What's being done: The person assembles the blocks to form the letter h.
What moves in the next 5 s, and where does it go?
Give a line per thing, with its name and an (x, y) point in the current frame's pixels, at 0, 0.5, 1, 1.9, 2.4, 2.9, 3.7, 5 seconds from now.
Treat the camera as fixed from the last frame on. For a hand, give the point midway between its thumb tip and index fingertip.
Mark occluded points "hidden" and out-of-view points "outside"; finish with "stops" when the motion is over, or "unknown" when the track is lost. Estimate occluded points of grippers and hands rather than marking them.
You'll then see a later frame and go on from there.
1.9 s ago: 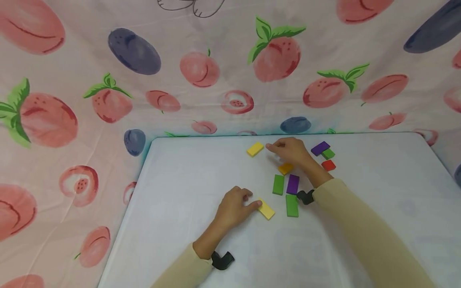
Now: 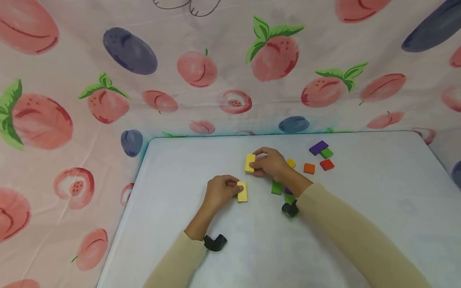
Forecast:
pale yellow block: (250, 163) (246, 173) (246, 176) stops
right hand: (252, 159) (248, 169) (248, 173) (248, 176) (248, 177) (248, 177) (248, 178) (255, 165)

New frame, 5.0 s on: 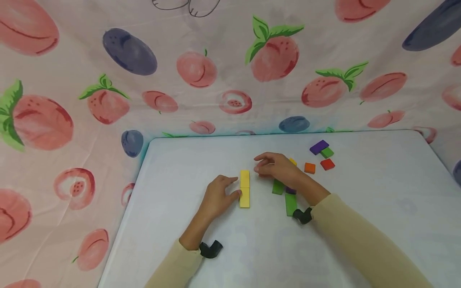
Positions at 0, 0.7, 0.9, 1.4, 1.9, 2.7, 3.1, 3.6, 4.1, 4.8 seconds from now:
golden yellow block: (292, 162) (292, 162) (292, 162) (286, 166) (286, 166) (285, 165) (282, 163) (273, 158) (264, 157) (254, 159)
right hand: (255, 165) (286, 160) (290, 162) (290, 165) (290, 164) (288, 163) (283, 159) (275, 152) (267, 151) (256, 155)

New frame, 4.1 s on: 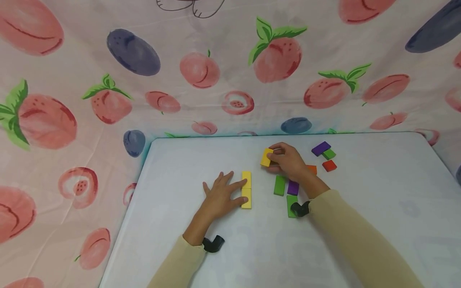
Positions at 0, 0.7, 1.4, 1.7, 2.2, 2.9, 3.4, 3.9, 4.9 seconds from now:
golden yellow block: (267, 158) (256, 160) (249, 162) (248, 162) stops
right hand: (269, 152) (258, 155) (251, 157) (251, 158) (249, 159) stops

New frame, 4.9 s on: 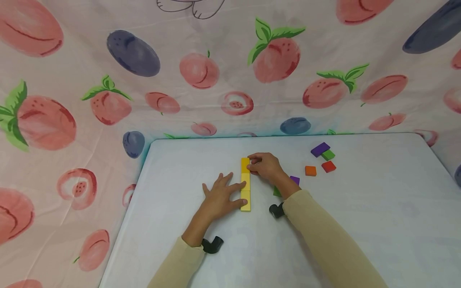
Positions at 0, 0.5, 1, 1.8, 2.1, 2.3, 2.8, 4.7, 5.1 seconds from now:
green rectangular block: (277, 192) (277, 192) (277, 192) (277, 192) (277, 192) (277, 192) (277, 192) (280, 184) (280, 182)
right hand: (248, 162) (248, 162) (248, 162) (251, 161) (258, 161) (265, 161) (275, 172) (281, 185) (281, 182)

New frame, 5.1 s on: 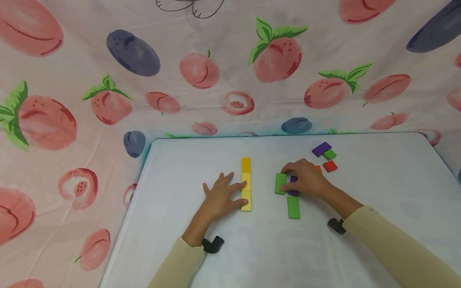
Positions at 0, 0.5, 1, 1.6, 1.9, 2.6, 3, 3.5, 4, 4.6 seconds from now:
green rectangular block: (280, 183) (279, 182) (278, 180) (272, 176) (269, 173) (259, 163) (256, 158) (255, 150) (253, 147) (246, 145)
right hand: (281, 182) (281, 177) (279, 174) (273, 169) (269, 166) (261, 156) (258, 152) (259, 144) (255, 142) (249, 140)

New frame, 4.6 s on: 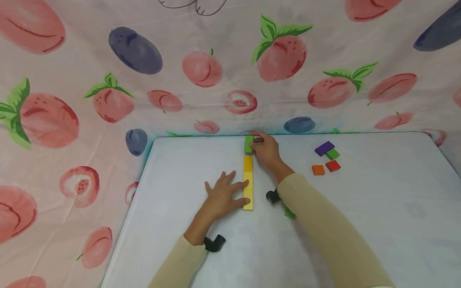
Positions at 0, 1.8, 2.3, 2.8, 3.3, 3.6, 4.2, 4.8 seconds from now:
right hand: (251, 139) (253, 146) (252, 147) (252, 147) (252, 147) (252, 146) (255, 142) (261, 145)

